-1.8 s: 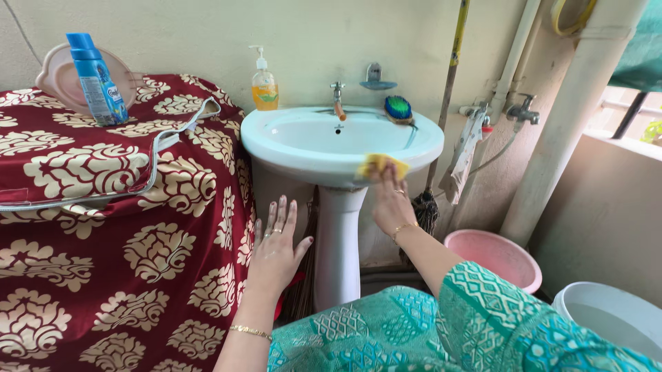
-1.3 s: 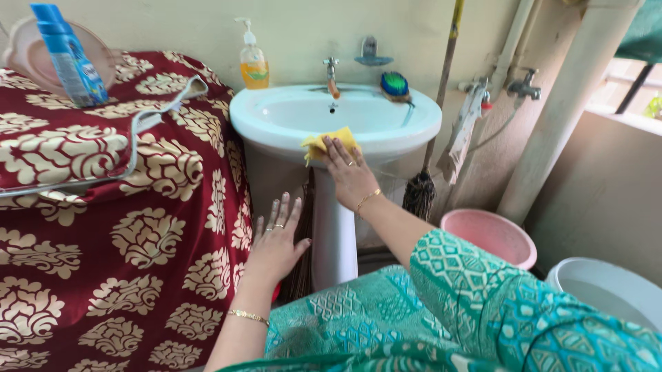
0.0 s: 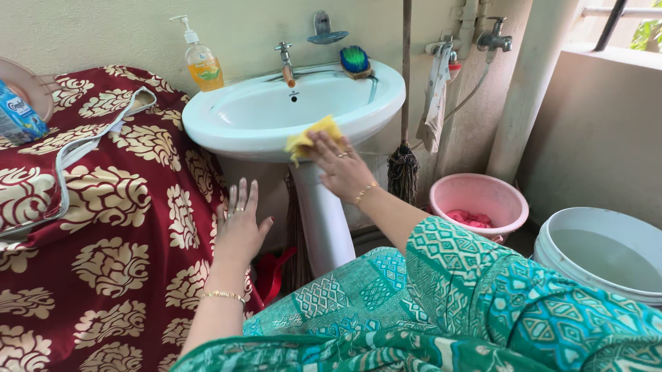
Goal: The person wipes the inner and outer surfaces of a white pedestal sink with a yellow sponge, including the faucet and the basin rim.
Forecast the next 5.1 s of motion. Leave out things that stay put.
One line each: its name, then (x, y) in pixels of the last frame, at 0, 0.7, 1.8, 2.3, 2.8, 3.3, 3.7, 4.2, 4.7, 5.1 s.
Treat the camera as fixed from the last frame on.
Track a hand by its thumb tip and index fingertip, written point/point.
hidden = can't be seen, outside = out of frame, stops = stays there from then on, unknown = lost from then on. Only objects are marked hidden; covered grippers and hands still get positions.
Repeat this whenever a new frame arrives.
yellow sponge: (313, 137) (322, 141) (305, 145) (286, 136) (268, 148) (306, 136) (248, 140) (338, 133) (252, 146) (334, 145)
left hand: (271, 220)/(252, 180) (262, 211)/(240, 168) (268, 201)/(244, 155) (279, 203)/(253, 158) (287, 213)/(260, 171) (281, 227)/(251, 185) (269, 224)/(235, 187) stops
right hand: (322, 173)/(307, 144) (324, 176)/(309, 144) (318, 176)/(300, 154) (293, 178)/(277, 143) (276, 183)/(262, 150) (292, 178)/(299, 134) (271, 171)/(244, 153) (351, 164)/(325, 145) (279, 168)/(247, 157) (350, 169)/(330, 158)

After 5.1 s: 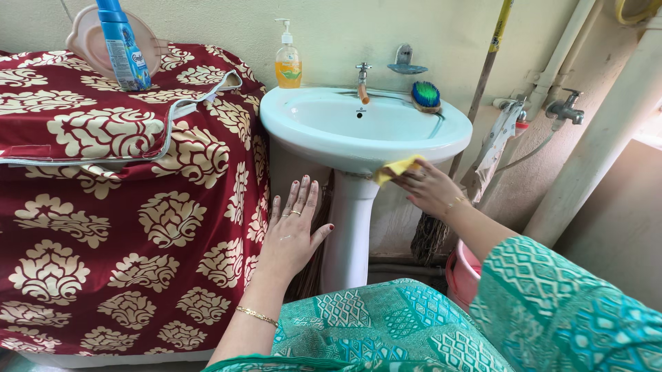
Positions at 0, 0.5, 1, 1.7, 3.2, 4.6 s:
yellow sponge: (399, 169) (332, 150) (377, 154) (326, 137) (419, 162) (332, 155)
left hand: (332, 226)/(312, 182) (327, 228)/(313, 182) (324, 228)/(309, 181) (325, 232)/(314, 185) (330, 236)/(316, 189) (317, 231)/(297, 183)
right hand: (409, 196)/(391, 181) (344, 176)/(320, 161) (381, 181)/(357, 151) (320, 189)/(324, 137) (391, 192)/(410, 156) (319, 188)/(324, 152)

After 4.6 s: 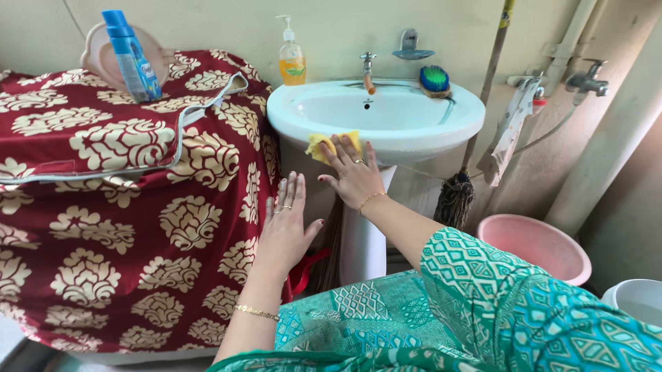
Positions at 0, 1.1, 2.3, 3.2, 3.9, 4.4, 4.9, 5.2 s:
yellow sponge: (334, 147) (388, 128) (433, 122) (390, 89) (340, 87) (331, 86) (338, 88) (342, 86)
left hand: (319, 222)/(298, 176) (322, 219)/(298, 173) (359, 181)/(354, 133) (348, 96)/(337, 79) (331, 95)/(324, 94) (323, 94)/(315, 90) (326, 99)/(323, 98) (327, 99)/(322, 96)
right hand: (322, 180)/(326, 144) (362, 163)/(376, 121) (419, 140)/(426, 117) (390, 90)/(384, 96) (329, 103)/(337, 86) (324, 105)/(331, 89) (330, 107)/(336, 91) (331, 104)/(342, 87)

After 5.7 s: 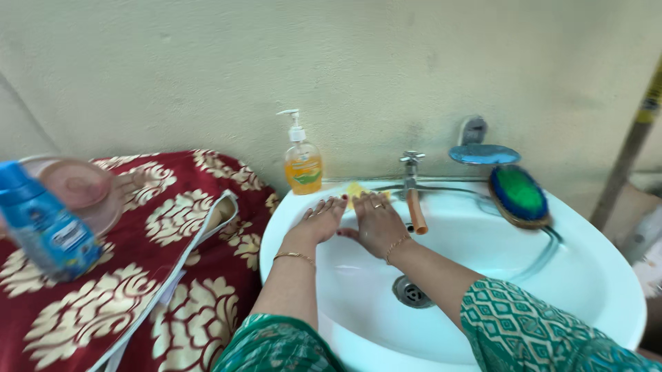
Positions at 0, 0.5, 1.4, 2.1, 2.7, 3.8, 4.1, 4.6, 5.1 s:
yellow sponge: (362, 193) (363, 201) (341, 209) (337, 207) (367, 195) (360, 193) stops
left hand: (334, 217)/(341, 201) (338, 223)/(339, 207) (313, 257)/(315, 216) (311, 252)/(298, 210) (305, 250)/(292, 208) (299, 244)/(294, 206) stops
right hand: (339, 234)/(355, 197) (342, 236)/(354, 203) (328, 244)/(334, 210) (327, 237)/(329, 211) (342, 219)/(356, 197) (343, 222)/(360, 193) (337, 230)/(344, 203) (337, 226)/(344, 203) (342, 224)/(359, 200)

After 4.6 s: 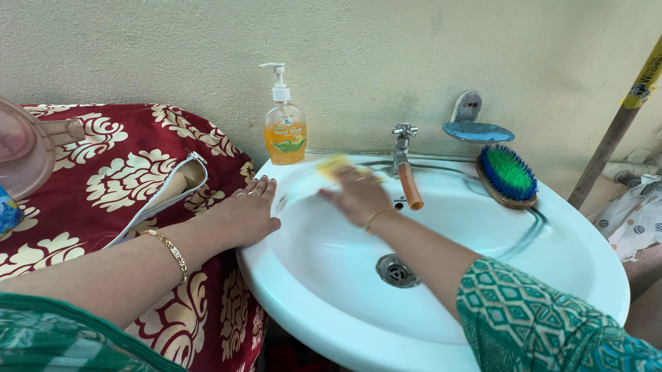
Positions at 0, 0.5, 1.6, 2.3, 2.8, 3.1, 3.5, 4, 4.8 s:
yellow sponge: (338, 168) (342, 166) (356, 167) (281, 185) (292, 202) (294, 203) (292, 211) (286, 203) (287, 198)
left hand: (274, 220)/(268, 180) (276, 220)/(268, 179) (297, 209)/(270, 169) (284, 204)/(266, 171) (284, 207)/(276, 176) (286, 206)/(279, 178) (284, 211)/(279, 182) (278, 204)/(275, 177) (277, 205)/(268, 175)
right hand: (315, 201)/(323, 178) (321, 199)/(340, 176) (335, 184)/(347, 169) (323, 198)/(328, 173) (328, 196)/(338, 169) stops

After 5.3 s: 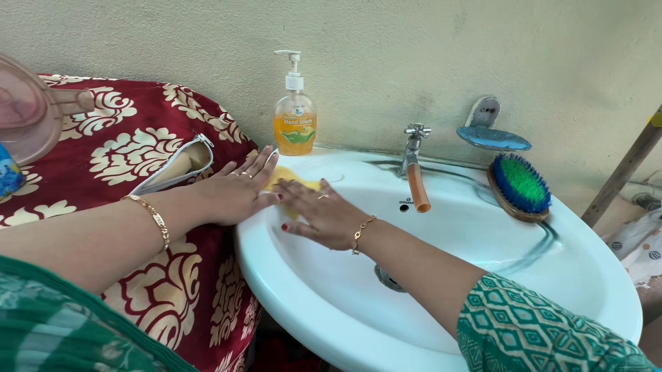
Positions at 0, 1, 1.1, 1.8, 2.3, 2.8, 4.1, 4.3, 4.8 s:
yellow sponge: (291, 189) (288, 182) (290, 182) (358, 164) (342, 190) (295, 188) (292, 192) (333, 171) (290, 189)
left hand: (274, 198)/(270, 157) (280, 201)/(271, 165) (280, 201)/(270, 165) (282, 203)/(271, 166) (283, 205)/(271, 166) (283, 205)/(273, 167) (281, 206)/(267, 166) (285, 205)/(267, 165) (285, 211)/(266, 168)
right hand: (289, 220)/(284, 183) (277, 222)/(291, 185) (283, 220)/(294, 185) (337, 188)/(351, 167) (332, 179)/(339, 182) (294, 220)/(293, 188) (286, 218)/(288, 187) (311, 196)/(322, 169) (287, 211)/(287, 188)

